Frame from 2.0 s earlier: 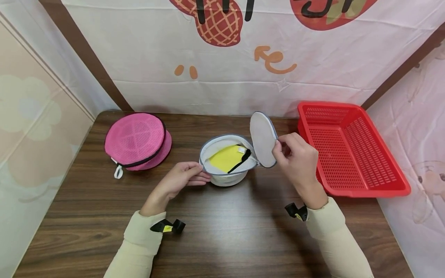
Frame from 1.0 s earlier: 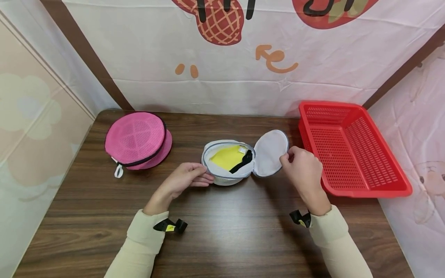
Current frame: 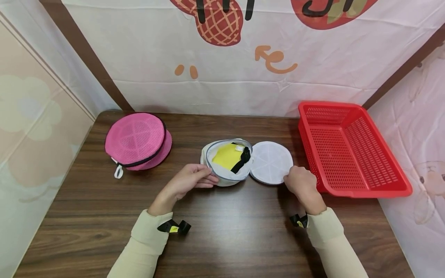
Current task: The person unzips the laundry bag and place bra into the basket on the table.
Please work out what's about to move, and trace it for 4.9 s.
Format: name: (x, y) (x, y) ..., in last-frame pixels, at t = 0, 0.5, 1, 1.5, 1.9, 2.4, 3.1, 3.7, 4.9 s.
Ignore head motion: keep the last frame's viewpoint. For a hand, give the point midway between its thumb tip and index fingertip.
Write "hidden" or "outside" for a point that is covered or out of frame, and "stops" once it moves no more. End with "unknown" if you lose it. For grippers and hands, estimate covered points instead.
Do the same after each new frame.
left hand: (205, 174) (204, 173) (205, 173) (206, 174) (208, 175) (213, 178) stops
right hand: (282, 178) (278, 177) (260, 154) (235, 148) (233, 152) (232, 155) (229, 154) (225, 156) (230, 152)

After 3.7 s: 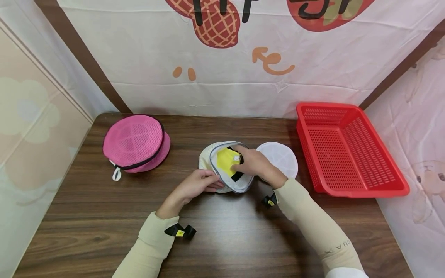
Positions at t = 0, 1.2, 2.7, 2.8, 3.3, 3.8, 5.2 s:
white mesh laundry bag: (237, 167) (238, 164) (229, 170) (228, 170) (240, 163) stops
yellow bra with black straps: (229, 162) (232, 159) (241, 158) (245, 158) (265, 137) (309, 102) (324, 134)
right hand: (223, 158) (229, 153) (248, 144) (251, 144) (272, 127) (315, 98) (324, 138)

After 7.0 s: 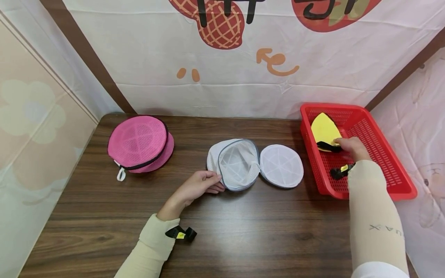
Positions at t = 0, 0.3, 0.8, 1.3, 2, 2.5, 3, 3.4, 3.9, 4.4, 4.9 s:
white mesh laundry bag: (245, 164) (245, 164) (245, 164) (245, 164) (246, 164) (246, 158) (245, 144) (246, 135) stops
left hand: (213, 181) (214, 181) (210, 180) (199, 176) (210, 185) (211, 180) (214, 166) (216, 156) (214, 153) (206, 152) (169, 138)
right hand: (326, 143) (328, 135) (317, 118) (282, 158) (259, 192) (257, 182) (255, 165) (254, 155) (255, 154) (257, 153) (259, 155)

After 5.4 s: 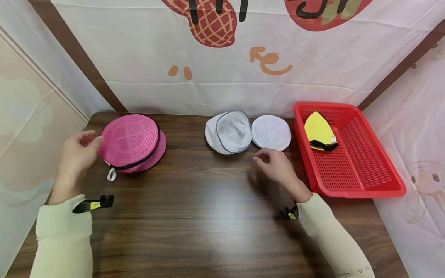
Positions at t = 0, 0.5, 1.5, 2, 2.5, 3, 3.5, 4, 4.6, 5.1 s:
pink mesh laundry bag: (131, 143) (133, 143) (161, 153) (173, 158) (185, 168) (195, 174) (212, 176) (223, 176) stops
left hand: (91, 134) (94, 142) (129, 158) (142, 167) (157, 178) (165, 183) (178, 185) (190, 184) (194, 189) (202, 205)
right hand: (245, 158) (236, 163) (220, 176) (199, 192) (201, 181) (210, 182) (229, 185) (241, 185) (246, 181) (238, 194)

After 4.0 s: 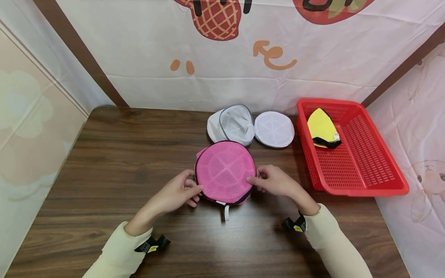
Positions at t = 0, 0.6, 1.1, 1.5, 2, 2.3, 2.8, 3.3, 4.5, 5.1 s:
left hand: (192, 180) (196, 186) (204, 201) (209, 201) (209, 197) (211, 199) (210, 198) (210, 199) (214, 202) (215, 202)
right hand: (243, 181) (247, 178) (239, 191) (229, 210) (229, 212) (232, 206) (234, 206) stops

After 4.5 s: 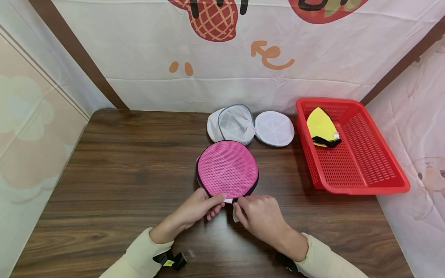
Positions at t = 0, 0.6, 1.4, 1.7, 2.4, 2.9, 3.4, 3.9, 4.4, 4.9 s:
pink mesh laundry bag: (227, 171) (227, 170) (226, 171) (226, 171) (227, 170) (227, 171) (232, 172) (237, 172) stops
left hand: (214, 202) (215, 202) (212, 202) (211, 202) (209, 203) (208, 203) (207, 200) (208, 193) (203, 192) (208, 191)
right hand: (232, 209) (235, 209) (249, 201) (253, 197) (261, 182) (261, 175) (266, 185) (267, 197) (259, 207) (253, 210)

